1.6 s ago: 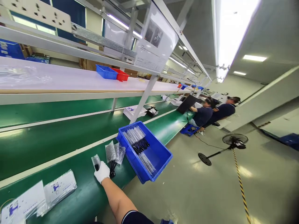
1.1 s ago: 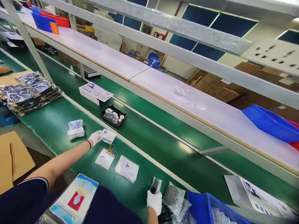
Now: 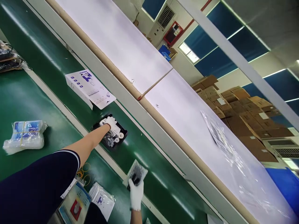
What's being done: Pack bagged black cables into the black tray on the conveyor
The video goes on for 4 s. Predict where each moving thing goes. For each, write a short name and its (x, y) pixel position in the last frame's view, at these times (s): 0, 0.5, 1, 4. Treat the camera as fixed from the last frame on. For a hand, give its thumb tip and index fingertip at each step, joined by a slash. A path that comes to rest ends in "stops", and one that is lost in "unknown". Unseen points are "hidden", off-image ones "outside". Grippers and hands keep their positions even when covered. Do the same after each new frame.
black cable in bubble bag: (136, 174) (119, 127) (122, 134) outside
bagged white instruction leaflet: (113, 127) (116, 137) (116, 140) (116, 140)
left hand: (117, 126)/(116, 125) (117, 134)/(117, 133) (98, 157)/(103, 153) outside
right hand: (131, 178)/(136, 176) (119, 132)/(121, 126) (127, 134)/(132, 131) outside

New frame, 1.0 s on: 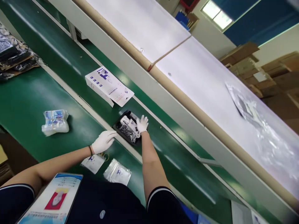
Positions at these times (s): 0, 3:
black cable in bubble bag: (134, 119) outside
left hand: (113, 139)/(117, 135) outside/(150, 223)
right hand: (138, 119)/(144, 116) outside

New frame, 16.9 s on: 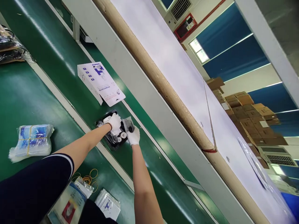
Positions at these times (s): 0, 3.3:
bagged white instruction leaflet: (112, 124) outside
left hand: (120, 124)/(119, 123) outside
right hand: (128, 128)/(130, 127) outside

